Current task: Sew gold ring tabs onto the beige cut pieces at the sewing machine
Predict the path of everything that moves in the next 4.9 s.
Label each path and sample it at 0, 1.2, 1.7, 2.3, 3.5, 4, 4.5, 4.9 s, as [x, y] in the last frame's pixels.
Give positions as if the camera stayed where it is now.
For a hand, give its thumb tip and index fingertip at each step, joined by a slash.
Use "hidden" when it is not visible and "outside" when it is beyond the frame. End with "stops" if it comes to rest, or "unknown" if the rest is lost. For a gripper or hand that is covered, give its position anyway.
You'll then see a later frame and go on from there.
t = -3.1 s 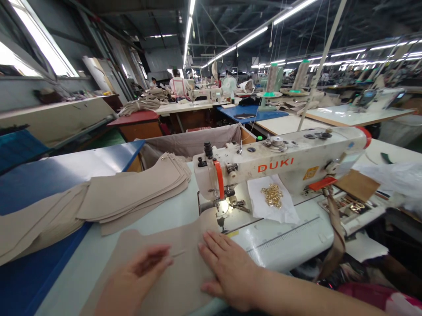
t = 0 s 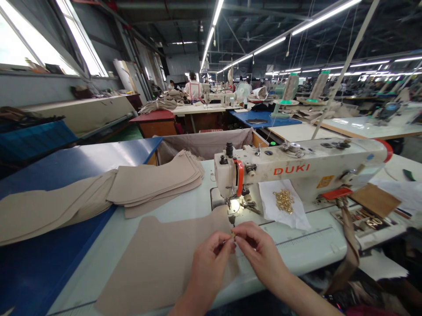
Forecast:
beige cut fabric piece: [165, 262] [165, 262] [165, 262] [165, 262] [170, 254] [171, 262] [174, 259] [175, 258]
small beige fabric tab: [232, 238] [226, 258] [227, 256] [228, 255] [236, 232] [225, 220] [226, 218] [228, 221]
gold metal ring: [234, 235] [229, 254] [230, 254] [231, 254] [238, 231] [227, 219] hidden hidden
left hand: [234, 240]/[235, 245] [228, 261]/[222, 260] [227, 262]/[220, 265] [228, 257]/[223, 256] [222, 230]/[223, 213] [221, 225]/[224, 226] [224, 223]/[227, 228] [224, 223]/[228, 227]
right hand: [237, 237]/[231, 234] [226, 267]/[230, 258] [234, 259]/[235, 264] [231, 256]/[233, 254] [238, 230]/[238, 235] [229, 224]/[227, 229] [231, 220]/[229, 225] [233, 228]/[231, 228]

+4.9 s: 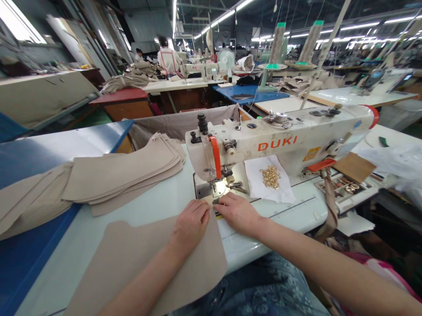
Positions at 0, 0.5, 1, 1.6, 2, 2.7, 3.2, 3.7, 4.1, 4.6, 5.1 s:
beige cut fabric piece: [148, 256] [150, 255] [151, 255] [155, 248] [155, 248] [150, 254] [151, 254] [153, 252] [151, 253] stops
right hand: [218, 211]/[216, 211] [218, 214]/[216, 212] [230, 244]/[225, 240] [223, 245]/[220, 238] [223, 246]/[220, 240] [214, 233]/[214, 232] [214, 234]/[214, 231] [214, 234]/[214, 232] [214, 229]/[213, 227] [213, 228]/[213, 226] [214, 220]/[214, 219]

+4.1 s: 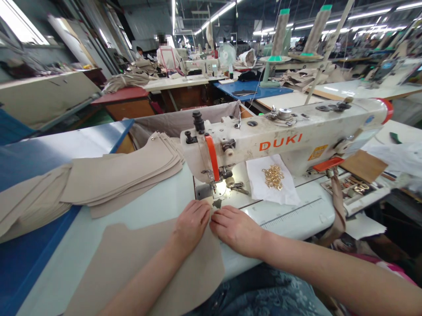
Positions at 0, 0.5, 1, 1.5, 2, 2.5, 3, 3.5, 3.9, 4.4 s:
beige cut fabric piece: [148, 259] [148, 259] [149, 262] [159, 242] [161, 231] [160, 232] [160, 238] [158, 236] [162, 226] [159, 232]
small beige fabric tab: [211, 210] [211, 210] [210, 207] [214, 194] stops
left hand: [211, 210]/[213, 214] [211, 210]/[213, 214] [207, 213]/[214, 211] [211, 198]/[218, 197] [211, 193]/[216, 192] [210, 192]/[216, 192] [210, 197]/[216, 192] [210, 203]/[216, 195] [212, 200]/[215, 193] [212, 198]/[214, 190]
right hand: [213, 232]/[213, 230] [213, 231]/[213, 229] [214, 222]/[214, 221] [217, 207]/[219, 208] [218, 201]/[218, 202] [218, 200]/[217, 200] [218, 207]/[218, 207] stops

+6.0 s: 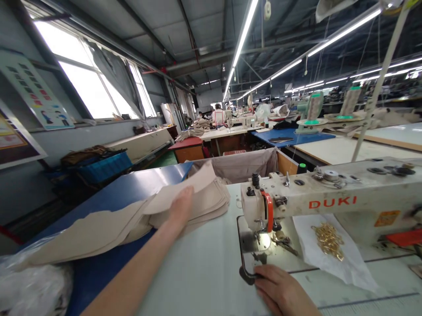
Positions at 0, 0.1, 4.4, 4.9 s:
small beige fabric tab: hidden hidden [275, 288] [247, 270]
right hand: [262, 287]/[252, 288] [262, 284]/[252, 287] [276, 292]/[273, 293] [309, 224]/[311, 222]

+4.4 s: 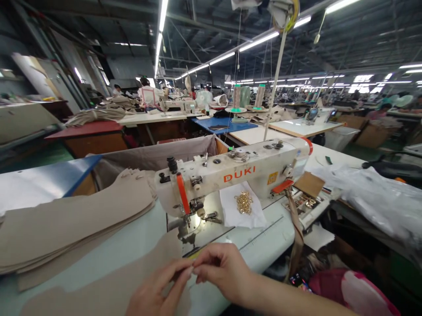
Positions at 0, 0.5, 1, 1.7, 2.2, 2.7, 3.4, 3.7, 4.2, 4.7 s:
small beige fabric tab: [193, 269] [167, 266] [166, 281] [195, 258] [178, 269] [176, 270] [171, 286] [171, 301] [173, 304] [173, 306]
gold metal ring: hidden hidden hidden [203, 250] [182, 265] [178, 268] [179, 282] [178, 293] [176, 299] [175, 301]
left hand: [193, 268]/[195, 271] [165, 269]/[164, 268] [167, 284]/[166, 278] [185, 268]/[192, 262] [177, 277]/[185, 275] [177, 275]/[179, 274] [182, 285]/[181, 278] [182, 291]/[177, 296] [173, 310]/[169, 304] [173, 310]/[175, 301]
right hand: [189, 273]/[191, 274] [233, 199]/[235, 197] [230, 198]/[231, 195] [201, 249]/[201, 246] [182, 269]/[182, 265] [185, 273]/[173, 269] [175, 282]/[181, 277] [173, 292]/[182, 286] outside/[176, 300] [175, 311]/outside

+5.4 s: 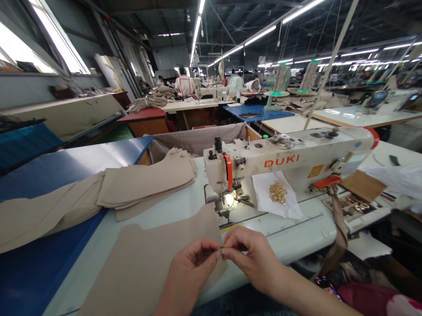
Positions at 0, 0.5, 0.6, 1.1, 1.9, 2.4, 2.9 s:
small beige fabric tab: [220, 250] [220, 249] [220, 249] [221, 249] [218, 247] [208, 222] [211, 212]
gold metal ring: [222, 248] [223, 248] [224, 248] [225, 248] [219, 245] [210, 221] hidden
left hand: [222, 254]/[221, 252] [218, 253]/[219, 253] [218, 253]/[219, 252] [218, 253]/[220, 254] [218, 248]/[219, 252] [206, 222]/[208, 223] [210, 214]/[213, 219]
right hand: [221, 251]/[227, 259] [224, 252]/[222, 256] [225, 251]/[223, 257] [221, 254]/[222, 252] [221, 245]/[218, 256] [214, 222]/[211, 227] [214, 215]/[212, 220]

